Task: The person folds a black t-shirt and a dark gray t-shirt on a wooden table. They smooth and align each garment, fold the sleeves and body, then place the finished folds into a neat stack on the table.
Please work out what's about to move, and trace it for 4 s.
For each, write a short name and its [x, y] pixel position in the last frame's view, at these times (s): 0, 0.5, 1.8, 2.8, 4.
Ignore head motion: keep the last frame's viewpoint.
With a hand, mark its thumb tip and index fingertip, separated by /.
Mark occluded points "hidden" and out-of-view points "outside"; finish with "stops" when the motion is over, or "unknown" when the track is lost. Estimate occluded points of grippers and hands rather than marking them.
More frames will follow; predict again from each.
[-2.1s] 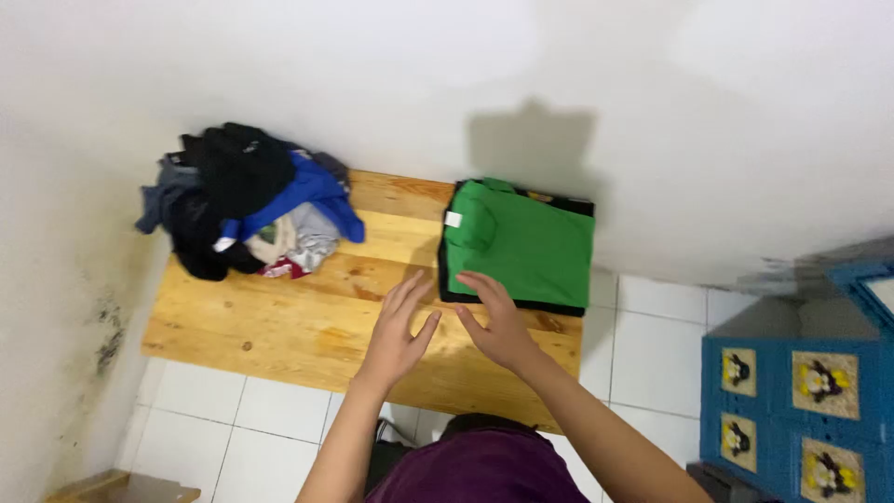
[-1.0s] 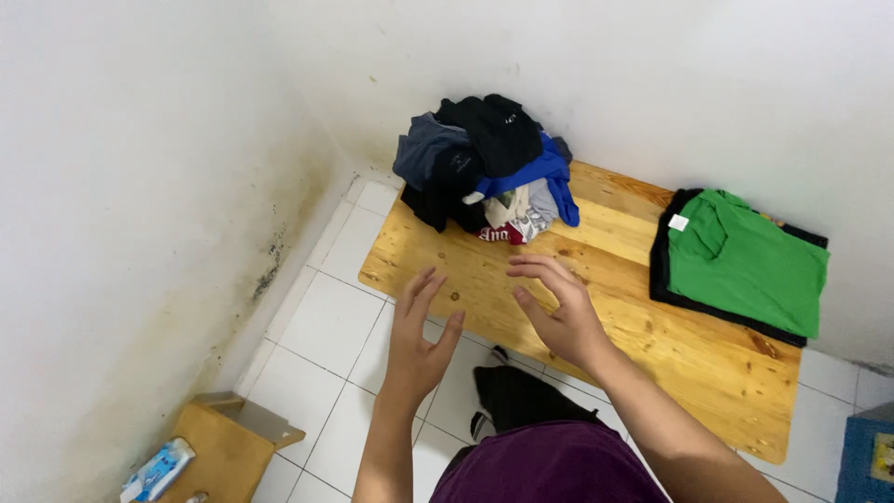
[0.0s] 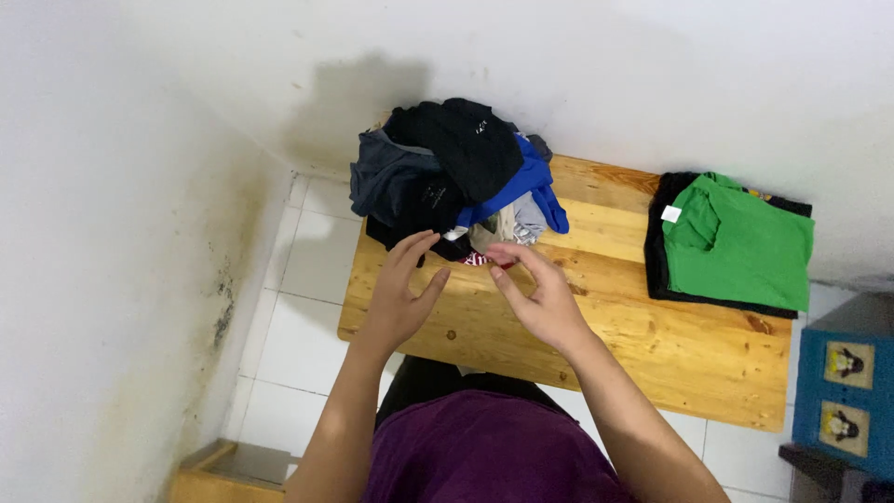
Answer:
black t-shirt: [461, 144] [461, 144] [450, 140] [464, 198] [604, 358]
left hand: [446, 267]/[440, 233] [412, 225]/[412, 200] [453, 196]/[453, 200] [491, 263]/[493, 253] [649, 438]/[643, 431]
right hand: [493, 273]/[487, 248] [457, 236]/[459, 214] [484, 229]/[477, 222] [518, 283]/[555, 248] outside

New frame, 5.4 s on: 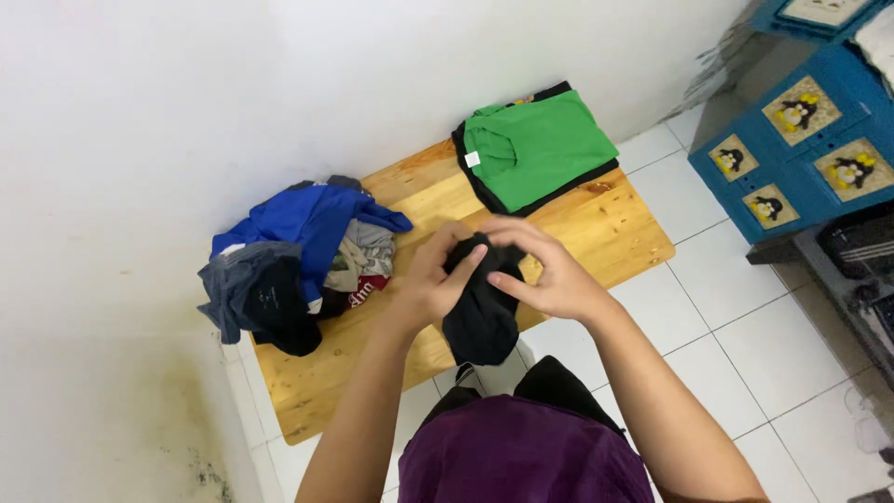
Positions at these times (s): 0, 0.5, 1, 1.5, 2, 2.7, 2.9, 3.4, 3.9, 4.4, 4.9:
black t-shirt: [482, 300] [512, 262] [499, 252] [546, 205] [494, 209] [488, 238] [490, 259] [491, 233] [503, 24] [486, 190] [491, 235]
left hand: [482, 250]/[474, 249] [509, 303]/[493, 274] [469, 270]/[444, 245] [482, 297]/[466, 283] [332, 251]/[326, 240] [394, 362]/[395, 338] [404, 381]/[406, 367] [389, 308]/[380, 309] [187, 125]/[177, 117] [337, 302]/[337, 301] [399, 371]/[399, 372]
right hand: [488, 277]/[483, 244] [544, 188]/[548, 200] [554, 209]/[535, 186] [623, 108]/[616, 102] [610, 57]/[609, 64] [644, 233]/[639, 231] [631, 261]/[625, 256] [612, 180]/[605, 178] outside [659, 175]/[655, 173] [637, 272]/[631, 267]

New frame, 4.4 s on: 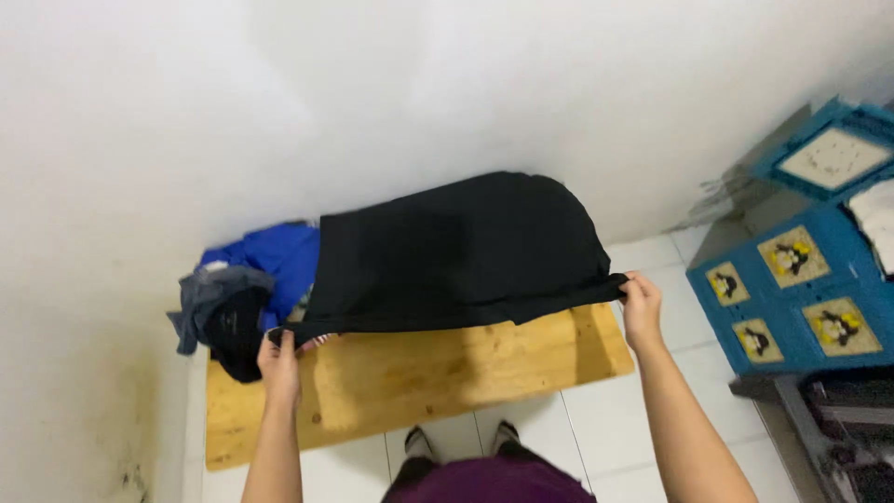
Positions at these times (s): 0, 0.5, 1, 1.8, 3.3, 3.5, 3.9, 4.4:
black t-shirt: [454, 258] [459, 300] [454, 299] [454, 312] [457, 319] stops
left hand: [288, 329]/[289, 329] [335, 412]/[334, 413] [347, 430]/[347, 418] [342, 441]/[339, 435] [354, 419]/[324, 406] [361, 405]/[352, 383] [383, 387]/[368, 374] [356, 385]/[335, 382]
right hand: [622, 285]/[618, 281] [593, 372]/[588, 365] [548, 362]/[563, 352] [594, 395]/[589, 391] [604, 376]/[602, 368] [591, 360]/[594, 349] [558, 338]/[571, 317] [557, 343]/[571, 319]

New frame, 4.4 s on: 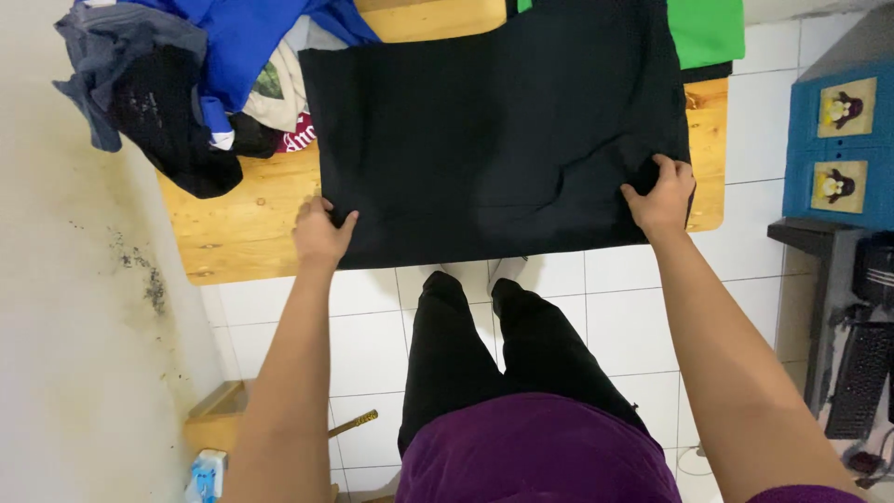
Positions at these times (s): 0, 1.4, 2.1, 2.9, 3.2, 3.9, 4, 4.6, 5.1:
black t-shirt: [503, 140] [500, 137] [496, 138] [512, 136] [516, 135] [529, 124] stops
left hand: [356, 214]/[329, 208] [357, 227]/[342, 220] [410, 237]/[380, 201] [440, 244]/[424, 209] [523, 239]/[535, 216] [576, 238]/[569, 221] stops
right hand: [625, 189]/[656, 159] [643, 161]/[652, 150] [651, 213]/[661, 208] [697, 225]/[689, 217] [670, 220]/[688, 205] [634, 132]/[638, 130] [637, 132]/[650, 121] [643, 131]/[652, 130] [672, 126]/[681, 104]

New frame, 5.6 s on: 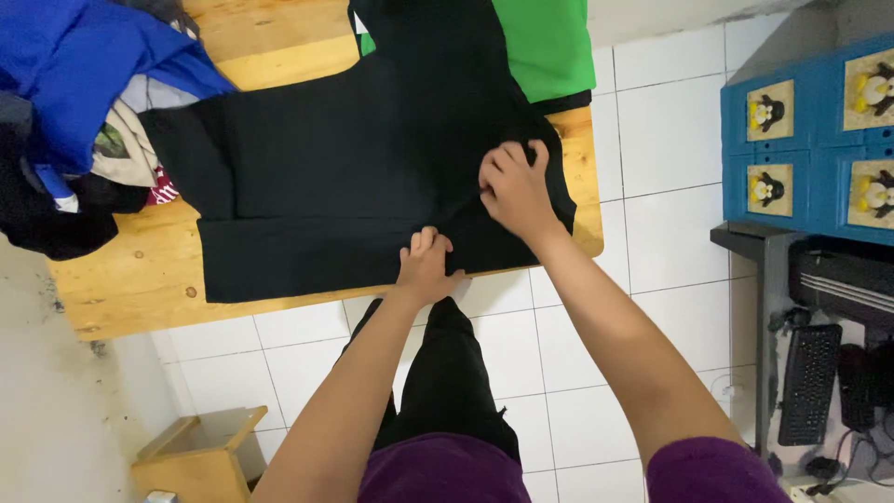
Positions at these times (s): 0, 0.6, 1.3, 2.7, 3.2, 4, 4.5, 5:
black t-shirt: [374, 165] [376, 166] [379, 165] [391, 176] [380, 185] [368, 184] [361, 176] [359, 180]
left hand: [461, 275]/[448, 257] [475, 239]/[467, 209] [475, 266]/[474, 265] [366, 255]/[319, 220] [304, 284]/[240, 272] [278, 231]/[230, 210] [203, 188]/[196, 187] [217, 160]/[195, 122]
right hand: [488, 184]/[489, 187] [517, 224]/[538, 203] [540, 228]/[555, 232] [488, 246]/[505, 196] [472, 244]/[496, 191] [440, 192]/[450, 153] [393, 134]/[401, 93] [400, 81]/[410, 40]

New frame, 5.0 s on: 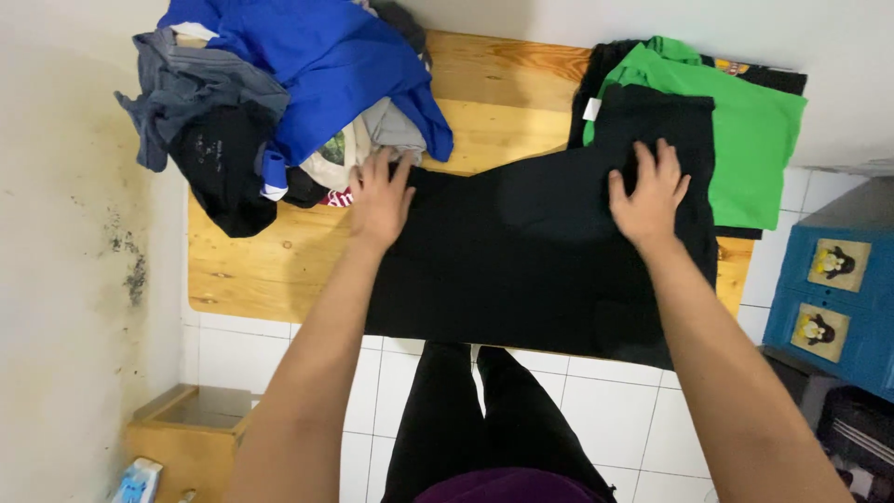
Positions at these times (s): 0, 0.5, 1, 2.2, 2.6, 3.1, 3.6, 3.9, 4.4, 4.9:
black t-shirt: [545, 251] [534, 252] [546, 245] [533, 293] [523, 285] [520, 279] [536, 280] [539, 282] [541, 284] [570, 295]
left hand: [411, 191]/[410, 154] [384, 168]/[374, 167] [365, 170]/[361, 164] [381, 236]/[365, 217] [366, 212]/[354, 215] [351, 208]/[345, 211] [466, 287]/[461, 252] [478, 287]/[467, 251] [630, 350]/[648, 315] [657, 341]/[659, 338]
right hand: [613, 177]/[635, 146] [662, 152]/[715, 126] [725, 127]/[741, 143] [700, 298]/[710, 286] [672, 246]/[688, 246] [702, 242]/[699, 243] [651, 321]/[648, 295] [657, 343]/[661, 340] [676, 356]/[699, 330] [692, 365]/[698, 344]

